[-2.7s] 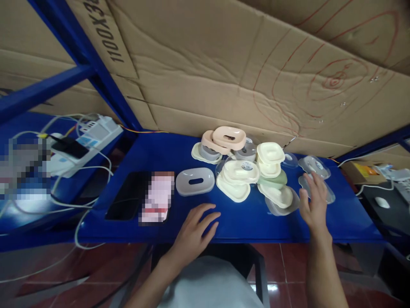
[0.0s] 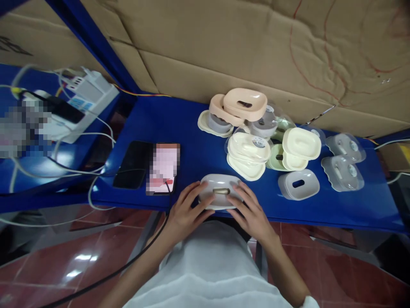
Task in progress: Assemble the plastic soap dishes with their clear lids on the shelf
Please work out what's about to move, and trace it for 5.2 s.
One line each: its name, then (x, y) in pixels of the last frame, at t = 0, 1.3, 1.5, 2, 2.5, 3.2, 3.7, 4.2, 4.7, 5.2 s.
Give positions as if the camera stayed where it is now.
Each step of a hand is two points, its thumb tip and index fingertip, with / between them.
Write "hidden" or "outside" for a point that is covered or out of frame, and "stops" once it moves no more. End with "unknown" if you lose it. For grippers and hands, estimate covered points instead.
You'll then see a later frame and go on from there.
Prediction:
gray slotted soap tray: (221, 191) (229, 187) (229, 186) (228, 188) (225, 193) (226, 191) (390, 200) (371, 183) stops
gray slotted soap tray: (299, 184) (299, 184) (299, 184) (299, 184) (299, 184) (299, 184) (299, 184) (299, 184) (235, 197) (217, 185)
clear plastic lid: (282, 127) (282, 127) (282, 127) (306, 131) (229, 185) (227, 184) (394, 196) (372, 181) stops
cream soap dish base: (302, 143) (310, 142) (312, 144) (316, 149) stops
cream soap dish base: (295, 161) (304, 153) (305, 154) (308, 157) stops
clear plastic lid: (255, 144) (255, 144) (255, 144) (255, 144) (255, 144) (255, 144) (255, 144) (255, 144) (255, 144) (283, 151)
left hand: (209, 208)/(215, 197) (217, 200)/(223, 194) (216, 200)/(223, 194) (216, 201)/(221, 196) (218, 207)/(216, 179) (215, 202)/(218, 182) (213, 198)/(219, 184) (218, 198)/(226, 187) (234, 214)/(244, 199) (203, 199)/(216, 190)
right hand: (231, 210)/(226, 198) (304, 162)/(311, 146) (286, 140)/(293, 118) (307, 143)/(315, 126) (235, 212)/(234, 194) (233, 207)/(234, 189) (367, 208)/outside (356, 201)/(376, 192) (260, 204)/(262, 185) (282, 160)/(289, 143)

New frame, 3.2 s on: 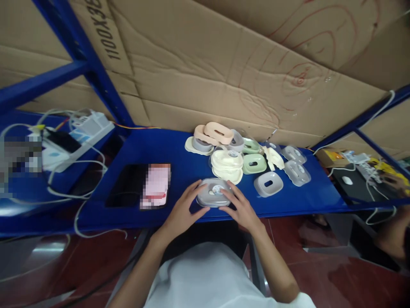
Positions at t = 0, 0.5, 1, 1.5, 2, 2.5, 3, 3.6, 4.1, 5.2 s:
gray slotted soap tray: (214, 194) (324, 182) (316, 177) stops
gray slotted soap tray: (268, 184) (268, 184) (268, 184) (222, 204) (207, 195) (202, 190) (202, 196) (217, 197) (217, 196) (213, 199)
clear plastic lid: (215, 190) (325, 180) (317, 175) stops
cream soap dish base: (227, 175) (227, 175) (227, 175) (227, 175) (227, 175) (228, 174) (227, 192) (217, 193) (217, 192) hidden
clear plastic lid: hidden hidden hidden hidden (213, 149) (213, 149) (213, 149) (213, 149) (213, 149) (212, 184)
clear plastic lid: (232, 155) (232, 155) (232, 155) (232, 155) (252, 159) (256, 161) stops
left hand: (206, 205)/(207, 186) (204, 202)/(208, 188) (208, 201)/(214, 190) (223, 214)/(230, 198) (195, 205)/(206, 195) (195, 196)/(198, 189) (198, 205)/(199, 199) (210, 205)/(213, 197) (209, 206)/(214, 196) (210, 211)/(205, 184)
right hand: (222, 208)/(220, 189) (314, 190)/(336, 186) (308, 187)/(317, 178) (242, 198)/(240, 181) (251, 163)/(253, 151) (236, 175)/(232, 166) (229, 208)/(223, 204) (230, 207)/(227, 192) (230, 204)/(226, 189) (227, 206)/(218, 198)

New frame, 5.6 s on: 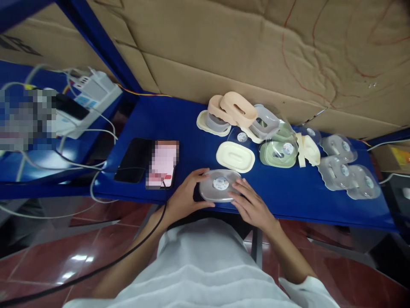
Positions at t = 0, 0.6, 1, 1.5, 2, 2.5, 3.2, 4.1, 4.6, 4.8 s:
gray slotted soap tray: (220, 187) (229, 195) (258, 195) (317, 192) (318, 188) stops
cream soap dish base: (235, 157) (235, 157) (235, 157) (227, 173) (221, 177) (222, 178) (221, 176) (232, 187) hidden hidden
clear plastic lid: (220, 184) (231, 197) (262, 195) (320, 190) (320, 187) stops
clear plastic lid: (281, 151) (281, 151) (281, 151) (281, 151) (280, 145) (273, 151) stops
green slotted soap tray: (277, 155) (277, 155) (277, 155) (277, 155) (277, 155) (268, 155) (221, 175) (232, 186) (229, 188) (266, 180)
clear plastic lid: hidden hidden hidden hidden hidden hidden (257, 176) (237, 183) (233, 187) (271, 179)
left hand: (213, 205)/(208, 178) (222, 210)/(221, 183) (231, 210)/(231, 182) (218, 183)/(222, 179) (213, 190)/(216, 187) (214, 191)/(218, 188) (214, 192)/(215, 179) (219, 198)/(220, 169) (218, 197)/(219, 169) (217, 193)/(218, 168)
right hand: (234, 203)/(225, 195) (235, 212)/(237, 191) (259, 215)/(271, 199) (296, 195)/(315, 183) (272, 158)/(283, 141) (268, 169)/(265, 160) (230, 193)/(220, 182) (240, 202)/(238, 183) (230, 204)/(227, 187) (264, 196)/(275, 178)

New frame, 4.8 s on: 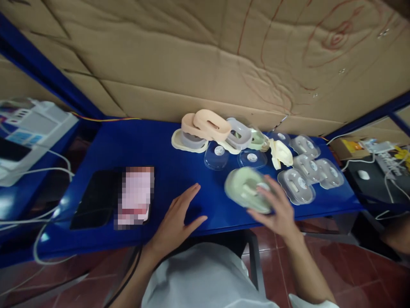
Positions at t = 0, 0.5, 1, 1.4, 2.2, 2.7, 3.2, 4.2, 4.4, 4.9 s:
clear plastic lid: (252, 158) (252, 158) (251, 158) (242, 162) (237, 175) stops
green slotted soap tray: (249, 190) (317, 161) (322, 161) stops
clear plastic lid: (254, 188) (320, 160) (325, 160) stops
clear plastic lid: (217, 155) (217, 155) (217, 155) (216, 153) (192, 170) stops
gray slotted soap tray: (238, 133) (238, 133) (238, 133) (238, 133) (228, 193) (214, 201) (204, 190) (205, 200) (206, 205) (206, 199)
peach slotted soap tray: (212, 125) (212, 125) (212, 125) (212, 125) (212, 125) (221, 135) (251, 135) (225, 150) stops
cream soap dish base: (230, 147) (230, 147) (230, 147) (230, 147) (230, 147) (230, 147) (230, 147) (215, 215) (208, 205) (208, 198)
left hand: (203, 213)/(200, 186) (203, 211)/(208, 198) (202, 210)/(208, 195) (219, 192)/(224, 168) (186, 188)/(188, 172) (204, 219)/(212, 213) (197, 213)/(203, 203) (203, 219)/(206, 213) (210, 229)/(210, 219) (198, 217)/(199, 204)
right hand: (250, 206)/(256, 187) (312, 164)/(330, 157) (249, 173)/(250, 158) (237, 173)/(235, 158) (241, 214)/(232, 206) (222, 150)/(223, 142) (234, 152)/(233, 141) (228, 216)/(228, 196) (223, 216)/(213, 202) (246, 184)/(243, 170)

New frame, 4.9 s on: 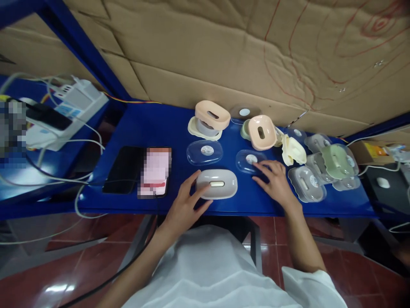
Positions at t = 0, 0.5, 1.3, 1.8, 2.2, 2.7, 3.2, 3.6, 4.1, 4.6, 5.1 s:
cream soap dish base: (295, 150) (295, 150) (295, 150) (295, 150) (295, 150) (295, 150) (295, 150) (295, 150) (295, 150) (262, 158) (234, 174)
clear plastic lid: (251, 161) (222, 184) (229, 181) (231, 181) (230, 182) (227, 185) (330, 172) stops
gray slotted soap tray: (217, 184) (224, 187) (228, 187) (229, 186) (227, 187) (226, 189) (326, 176) stops
left hand: (209, 199)/(211, 186) (215, 197)/(211, 171) (219, 202)/(220, 175) (220, 197)/(222, 175) (221, 200)/(226, 179) (220, 200)/(223, 176) (219, 195)/(222, 174) (218, 194)/(223, 183) (217, 195)/(223, 187) (207, 179)/(207, 162) (204, 173)/(201, 161)
right hand: (255, 176)/(254, 162) (232, 202)/(225, 184) (231, 201)/(228, 184) (231, 205)/(230, 186) (232, 205)/(228, 187) (231, 206)/(224, 193) (305, 185)/(334, 177) (307, 181)/(341, 177) (278, 157)/(284, 149) (266, 179)/(267, 168) (248, 192)/(240, 183)

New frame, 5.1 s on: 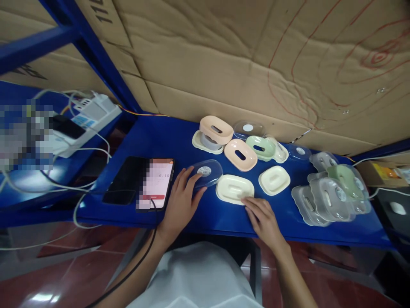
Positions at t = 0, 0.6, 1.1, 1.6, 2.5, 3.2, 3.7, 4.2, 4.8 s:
cream soap dish base: (235, 189) (226, 183) (222, 185) (218, 183) (220, 198) (222, 196) hidden hidden hidden
clear plastic lid: (206, 173) (215, 167) (223, 179) (210, 162) (208, 165) (215, 161) (225, 193) stops
peach slotted soap tray: (240, 155) (240, 155) (240, 155) (240, 155) (220, 197) (222, 194) (224, 196) (223, 198) (226, 194)
left hand: (204, 187)/(202, 174) (210, 184)/(210, 171) (220, 195)/(224, 183) (211, 182)/(214, 168) (209, 213)/(216, 200) (212, 174)/(214, 155) (219, 210)/(229, 189) (218, 214)/(226, 192) (221, 215)/(228, 194)
right hand: (249, 210)/(241, 199) (244, 197)/(243, 179) (235, 201)/(237, 180) (238, 182)/(238, 165) (231, 216)/(223, 206) (233, 214)/(230, 197) (235, 213)/(236, 197) (231, 214)/(232, 193) (229, 211)/(236, 190)

